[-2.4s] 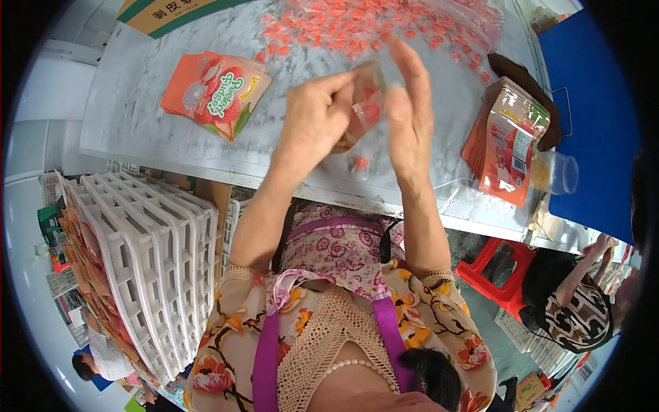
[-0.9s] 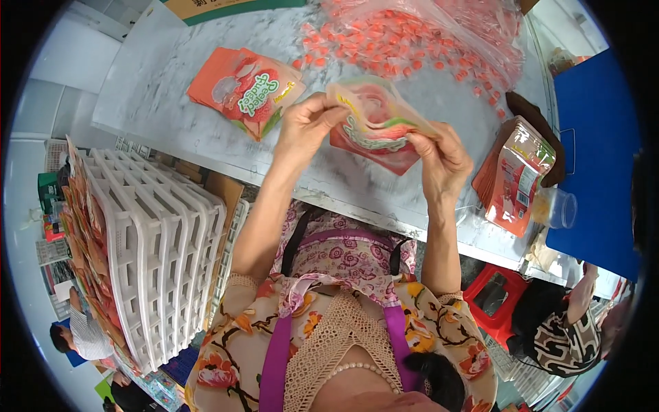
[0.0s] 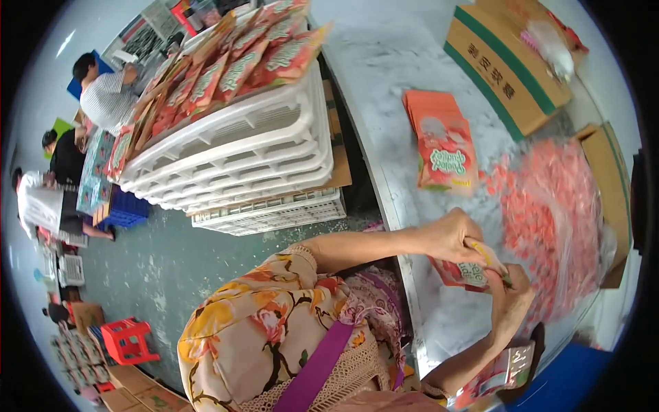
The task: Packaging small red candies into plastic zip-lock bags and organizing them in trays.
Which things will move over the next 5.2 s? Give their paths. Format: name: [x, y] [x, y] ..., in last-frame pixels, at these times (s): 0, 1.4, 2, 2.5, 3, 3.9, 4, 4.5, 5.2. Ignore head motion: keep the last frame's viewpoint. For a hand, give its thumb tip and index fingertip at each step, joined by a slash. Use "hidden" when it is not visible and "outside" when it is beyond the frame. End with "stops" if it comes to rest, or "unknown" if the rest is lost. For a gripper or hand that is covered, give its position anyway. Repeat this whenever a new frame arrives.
red printed zip-lock candy pouch: [468, 270] [432, 214] [195, 98] [187, 77] hidden hidden hidden hidden hidden
handful of wrapped red candies: hidden hidden hidden hidden hidden [494, 283] [493, 280] [491, 276] [475, 291]
left hand: [477, 264]/[477, 253] [443, 197]/[434, 187] [167, 59]/[182, 40] [184, 55]/[188, 55] [171, 38]/[177, 22] [463, 300]/[485, 298] [464, 299]/[492, 293] [476, 275]/[498, 281] [455, 291]/[465, 292]
right hand: [490, 277]/[502, 271] [476, 218]/[491, 222] [429, 144]/[429, 86] [488, 266]/[491, 254] [495, 215]/[508, 206] [499, 317]/[507, 311] [489, 308]/[504, 302] [471, 300]/[485, 294] [491, 345]/[495, 334]

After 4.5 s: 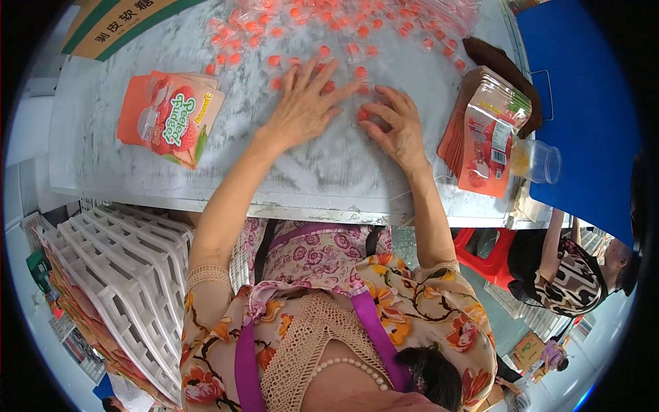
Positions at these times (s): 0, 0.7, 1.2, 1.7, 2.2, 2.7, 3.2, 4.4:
handful of wrapped red candies: [345, 93] [352, 124] [331, 101] [322, 102] [330, 110] [331, 130] [326, 135] [329, 142]
left hand: [337, 110]/[358, 84] [337, 154]/[347, 140] [276, 102]/[282, 85] [270, 91]/[287, 75] [321, 110]/[320, 88] [314, 120]/[310, 91] [281, 144]/[286, 101] [278, 87]/[280, 54]
right hand: [368, 126]/[368, 106] [446, 127]/[436, 111] [375, 88]/[360, 73] [361, 88]/[345, 75] [361, 100]/[339, 90] [359, 107]/[337, 96] [370, 111]/[349, 98] [360, 61]/[343, 40]

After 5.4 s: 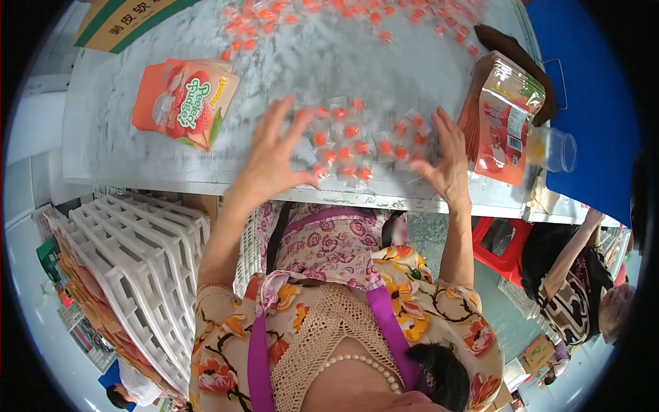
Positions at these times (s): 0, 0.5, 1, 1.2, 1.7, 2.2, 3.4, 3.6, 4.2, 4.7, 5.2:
red printed zip-lock candy pouch: [191, 102] [191, 102] [191, 102] [191, 102] [191, 102] [191, 102] [191, 102] [191, 102] [187, 97] [215, 100] [259, 104]
handful of wrapped red candies: [360, 141] [357, 145] [338, 141] [347, 139] [344, 140] [335, 136] [341, 132] [341, 122] [341, 118] [341, 135] [348, 134]
left hand: [312, 175]/[309, 106] [341, 176]/[359, 108] [337, 156]/[353, 105] [335, 155]/[350, 105] [352, 149]/[350, 106] [332, 120]/[325, 93] [219, 118]/[210, 100] [220, 121]/[207, 101] [208, 122]/[205, 108] [245, 108]/[247, 114] [300, 119]/[295, 118]
right hand: [406, 170]/[436, 114] [355, 190]/[370, 112] [334, 172]/[344, 113] [338, 195]/[356, 120] [329, 151]/[347, 108] [329, 159]/[334, 130] [340, 138]/[330, 121] [340, 129]/[332, 110] [339, 123]/[332, 103] [339, 142]/[334, 124] [347, 137]/[343, 120]

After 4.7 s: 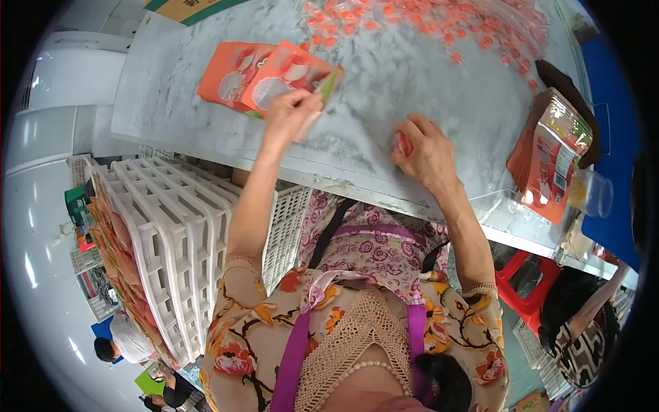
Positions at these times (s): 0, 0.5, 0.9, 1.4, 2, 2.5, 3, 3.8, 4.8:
red printed zip-lock candy pouch: [290, 84] [332, 97] [357, 86] [349, 101] [345, 88] [368, 95] [373, 81] [375, 79] [380, 79]
handful of wrapped red candies: [406, 142] [413, 142] [435, 138] [408, 115] [400, 118] [414, 125] [417, 119] [423, 110] [421, 80]
left hand: [318, 99]/[318, 104] [369, 120]/[363, 118] [393, 118]/[390, 108] [384, 110]/[385, 110] [390, 112]/[394, 105] [405, 111]/[408, 105] [413, 100]/[411, 93] [414, 98]/[417, 91] [405, 68]/[408, 65]
right hand: [403, 148]/[402, 130] [411, 145]/[410, 128] [424, 139]/[428, 128] [398, 115]/[400, 108] [389, 111]/[394, 120] [425, 100]/[416, 99] [430, 96]/[424, 95] [433, 101]/[423, 95] [426, 83]/[416, 70]

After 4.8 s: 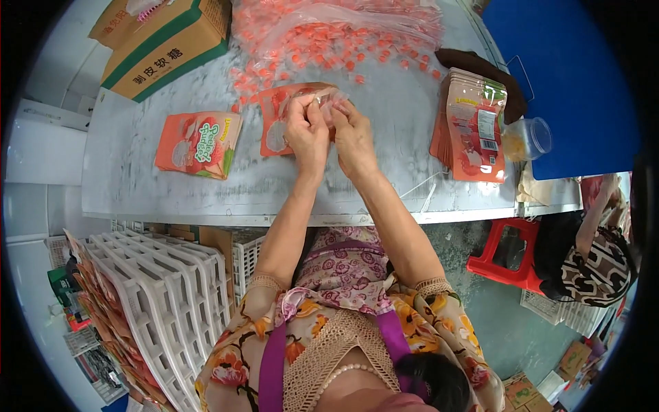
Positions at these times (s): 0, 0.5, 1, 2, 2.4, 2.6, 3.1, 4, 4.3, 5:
red printed zip-lock candy pouch: [295, 118] [300, 120] [316, 122] [318, 124] [318, 123] [340, 131] [344, 141] [357, 174] [356, 174] [351, 182]
handful of wrapped red candies: [328, 109] [333, 105] [330, 111] [323, 127] [314, 113] [331, 127] [341, 130] hidden hidden hidden
single wrapped red candy: hidden hidden [354, 177] [382, 97] hidden hidden hidden hidden hidden hidden
left hand: [313, 103]/[315, 100] [322, 99]/[321, 100] [329, 98]/[330, 97] [295, 104]/[293, 85] [288, 107]/[280, 93] [287, 122]/[270, 96] [312, 133]/[312, 130] [351, 157]/[352, 147] [347, 160]/[346, 150] [339, 178]/[338, 168]
right hand: [332, 110]/[324, 102] [337, 102]/[335, 99] [339, 108]/[343, 115] [381, 101]/[386, 89] [345, 140]/[345, 111] [372, 142]/[376, 118] [379, 143]/[382, 136] [376, 159]/[381, 146] [367, 162]/[380, 150] [367, 181]/[376, 162]

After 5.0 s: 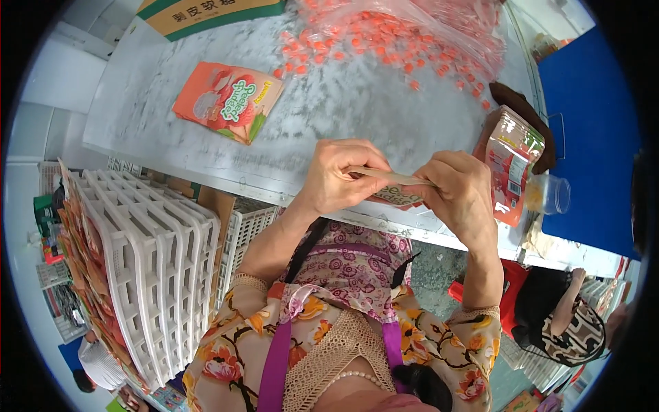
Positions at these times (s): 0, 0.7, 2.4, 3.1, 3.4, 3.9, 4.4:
red printed zip-lock candy pouch: [393, 188] [313, 181] [114, 341] hidden hidden hidden hidden
left hand: [381, 180]/[384, 170] [308, 171]/[294, 156] [121, 347]/[104, 344] [104, 171]/[100, 148] [65, 267]/[58, 245] [266, 129]/[256, 100] [252, 129]/[239, 104]
right hand: [410, 192]/[424, 177] [358, 162]/[372, 147] [269, 164]/[265, 149] [325, 183]/[320, 164] outside [408, 352]/[354, 357] [340, 104]/[320, 85]

